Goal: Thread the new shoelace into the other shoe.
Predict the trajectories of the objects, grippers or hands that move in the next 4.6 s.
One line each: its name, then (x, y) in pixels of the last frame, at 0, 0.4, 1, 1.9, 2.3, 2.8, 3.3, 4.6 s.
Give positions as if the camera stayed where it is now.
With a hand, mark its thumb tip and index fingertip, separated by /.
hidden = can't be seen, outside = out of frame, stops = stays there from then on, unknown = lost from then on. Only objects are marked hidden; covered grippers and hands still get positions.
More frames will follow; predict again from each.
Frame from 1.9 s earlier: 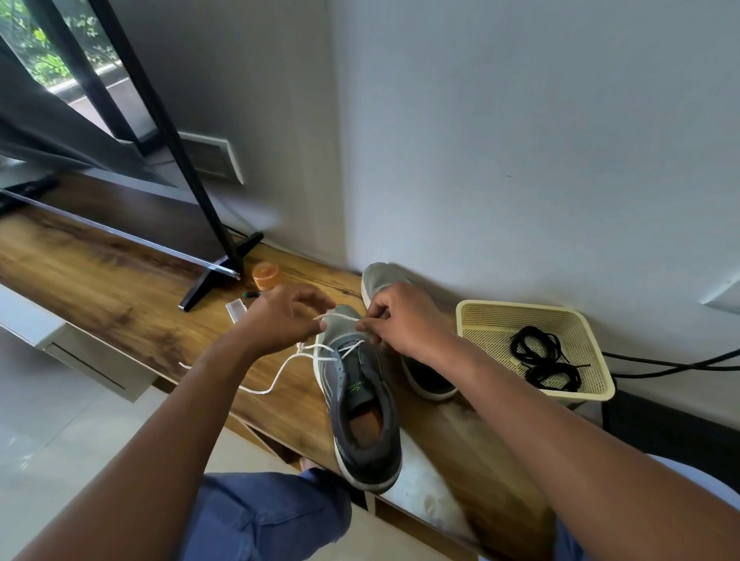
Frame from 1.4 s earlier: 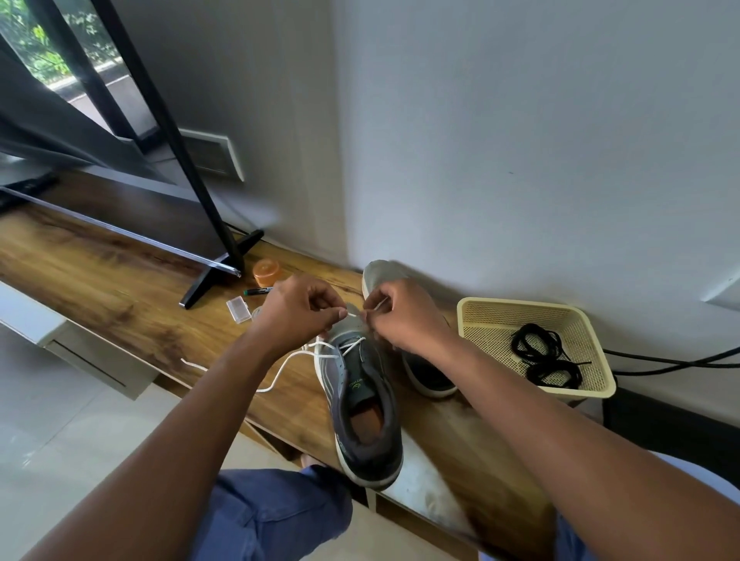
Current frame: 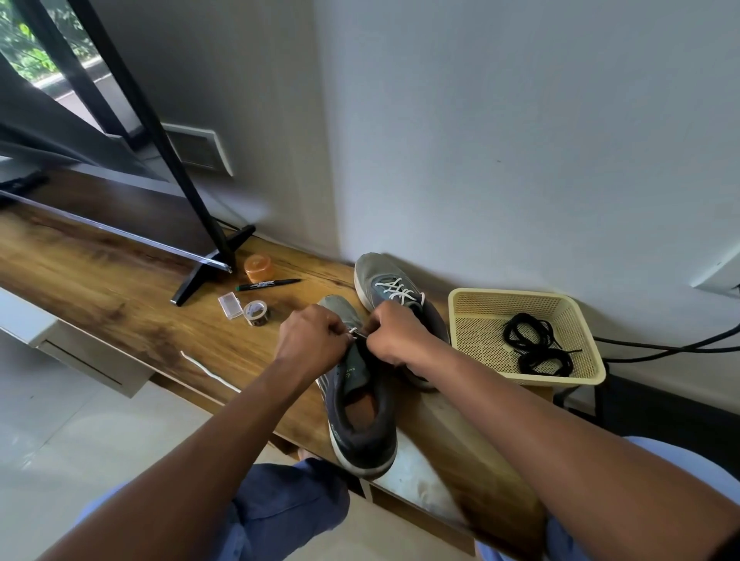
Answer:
white shoelace: (353, 333) (352, 331) (357, 332) (353, 334) (347, 333) (353, 338) (351, 330) (329, 343)
left hand: (349, 332)/(345, 334) (346, 336)/(349, 339) (349, 333)/(349, 339) (342, 340)/(347, 342) (356, 344)/(367, 326) (349, 354)/(362, 330) (351, 355)/(358, 328) (335, 365)/(331, 364)
right hand: (376, 343)/(367, 338) (377, 339)/(360, 339) (372, 344)/(359, 334) (362, 337)/(358, 336) (368, 334)/(366, 336) (356, 266)/(360, 272) (363, 295)/(372, 305) (334, 334)/(335, 340)

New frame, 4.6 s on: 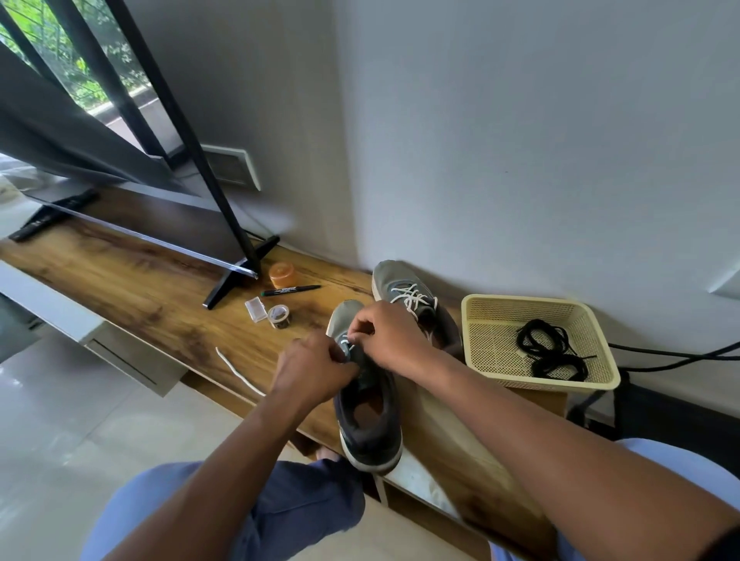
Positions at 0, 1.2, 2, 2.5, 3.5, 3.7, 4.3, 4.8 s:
white shoelace: (346, 344) (344, 350) (346, 346) (347, 341) (326, 352) (328, 353) (320, 362) (336, 357)
left hand: (352, 365)/(348, 364) (333, 364)/(345, 360) (332, 363)/(342, 360) (338, 361)/(344, 360) (262, 288)/(261, 291) (285, 322)/(289, 326) (234, 404)/(238, 408) (345, 350)/(339, 360)
right hand: (351, 335)/(352, 340) (350, 356)/(363, 361) (356, 348)/(359, 354) (352, 349)/(354, 353) (339, 360)/(342, 327) (336, 361)/(367, 288) (335, 359)/(371, 285) (338, 354)/(369, 296)

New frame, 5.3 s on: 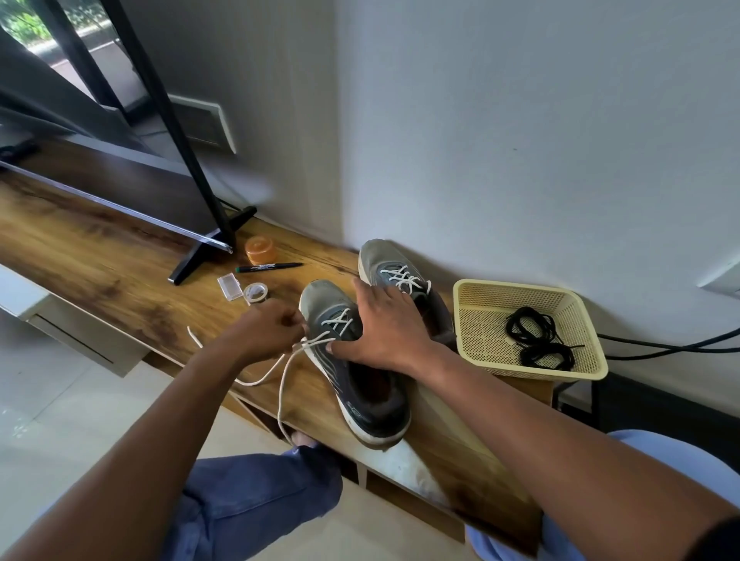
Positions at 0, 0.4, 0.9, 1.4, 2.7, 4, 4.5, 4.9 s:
white shoelace: (312, 341) (317, 336) (331, 319) (336, 314) (314, 336) (347, 314) stops
left hand: (304, 329)/(305, 336) (309, 334)/(313, 329) (262, 231)/(274, 225) (220, 214)/(225, 211) (332, 279)/(320, 284) (342, 315)/(344, 321) (351, 315)/(351, 323) (357, 315)/(355, 323)
right hand: (324, 344)/(356, 282) (320, 340)/(347, 284) (318, 273)/(321, 279) (336, 261)/(334, 272) (356, 337)/(353, 327) (372, 318)/(362, 317) (372, 321)/(357, 318) (374, 312)/(360, 317)

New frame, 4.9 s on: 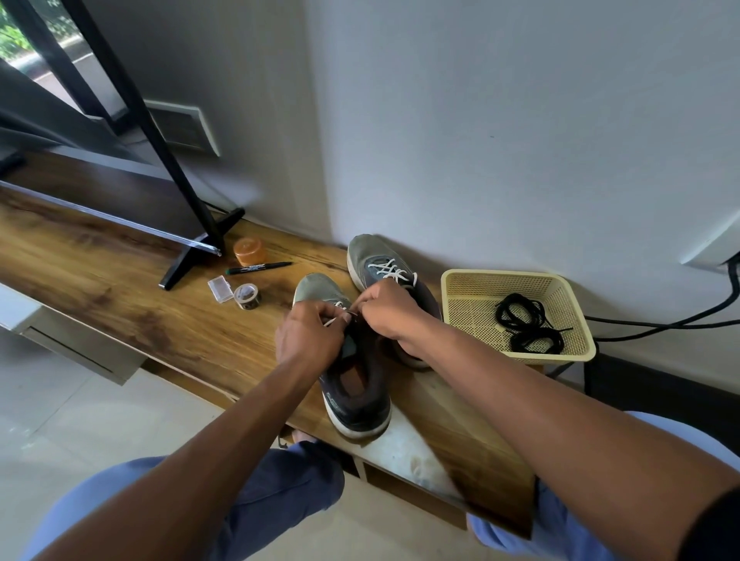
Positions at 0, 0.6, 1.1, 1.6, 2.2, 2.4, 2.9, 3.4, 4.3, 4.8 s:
white shoelace: (341, 311) (333, 314) (350, 314) (356, 317) (332, 316) (320, 317) (318, 329) (315, 330) (321, 318) (319, 327)
left hand: (347, 310)/(345, 318) (359, 329)/(359, 305) (341, 342)/(350, 316) (348, 337)/(357, 312) (335, 341)/(317, 346) (313, 343)/(310, 343) (301, 346)/(308, 347) (310, 346)/(311, 343) (302, 348)/(316, 345) (312, 343)/(319, 347)
right hand: (364, 306)/(350, 312) (358, 312)/(361, 318) (403, 215)/(398, 213) (469, 170)/(464, 165) (337, 286)/(328, 282) (330, 315)/(323, 312) (325, 335)/(327, 339) (318, 334)/(326, 337) (323, 335)/(323, 334) (317, 334)/(314, 325)

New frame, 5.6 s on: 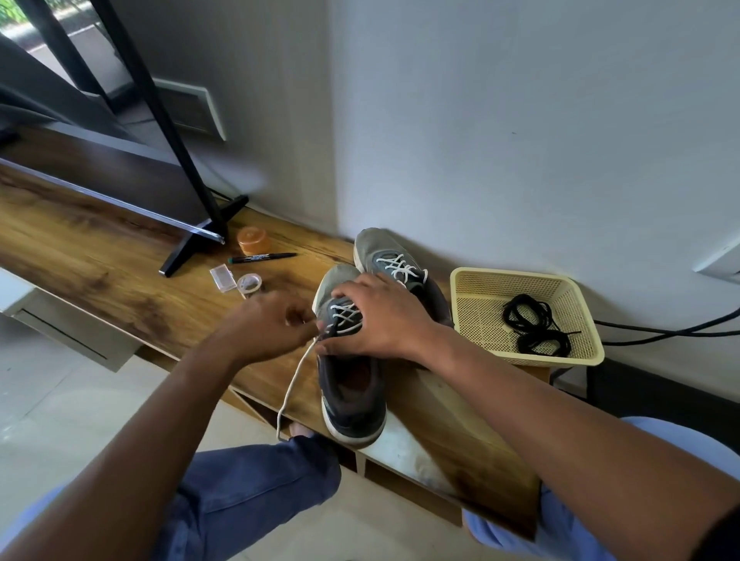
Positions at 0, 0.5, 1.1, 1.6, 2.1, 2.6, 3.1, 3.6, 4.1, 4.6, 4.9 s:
grey sneaker: (349, 357) (348, 356) (349, 352) (341, 343) stops
white shoelace: (331, 322) (324, 331) (334, 313) (334, 313) (321, 313) (334, 301) (342, 296) (336, 300) (334, 295) (311, 304) (328, 297)
left hand: (325, 321)/(313, 332) (287, 349)/(279, 361) (348, 349)/(345, 293) (332, 317)/(319, 289) (312, 291)/(311, 316) (294, 186)/(312, 227) (276, 198)/(271, 219) (291, 200)/(284, 249) (327, 247)/(326, 257) (285, 213)/(292, 215) (285, 217)/(291, 215)
right hand: (315, 349)/(335, 297) (319, 350)/(344, 281) (347, 363)/(360, 309) (347, 341)/(353, 296) (342, 299)/(335, 283) (315, 265)/(313, 266) (336, 248)/(332, 258) (336, 263)/(336, 272) (321, 271)/(321, 279) (309, 305)/(313, 313) (341, 284)/(329, 272)

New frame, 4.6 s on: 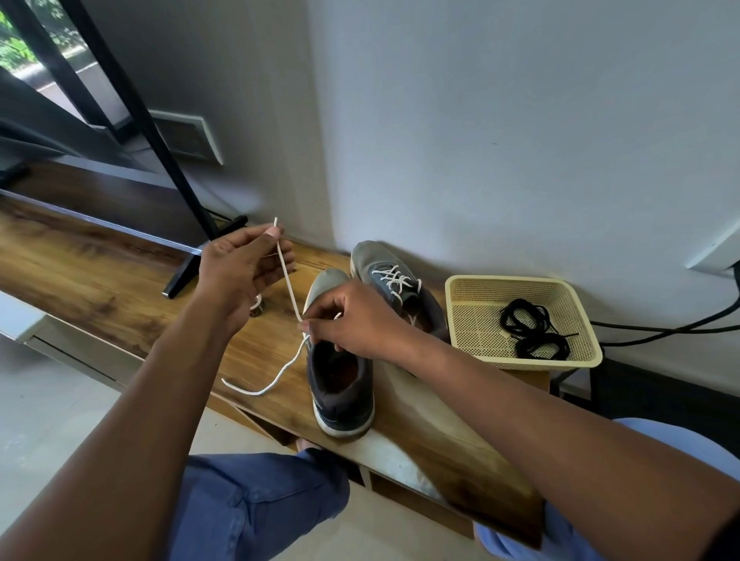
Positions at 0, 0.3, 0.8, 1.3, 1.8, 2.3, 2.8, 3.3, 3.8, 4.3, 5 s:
white shoelace: (301, 319) (317, 312) (332, 314) (344, 313) (346, 313) (349, 314) (344, 312) (347, 314) (344, 315) (333, 318) (341, 313)
left hand: (276, 232)/(284, 233) (276, 235)/(282, 233) (330, 318)/(329, 321) (339, 323)/(339, 324) (349, 319)/(347, 322) (350, 320)/(344, 321) (347, 316)/(343, 319) (346, 327)/(351, 323) (347, 321)/(344, 320) (328, 329)/(331, 335) (344, 329)/(342, 336)
right hand: (302, 320)/(306, 328) (333, 297)/(321, 287) (334, 339)/(360, 335) (374, 324)/(363, 324) (378, 324)/(362, 320) (372, 325)/(360, 318) (359, 325)/(350, 322) (361, 327)/(351, 324) (353, 328)/(346, 320) (345, 331)/(355, 318) (349, 325)/(346, 321)

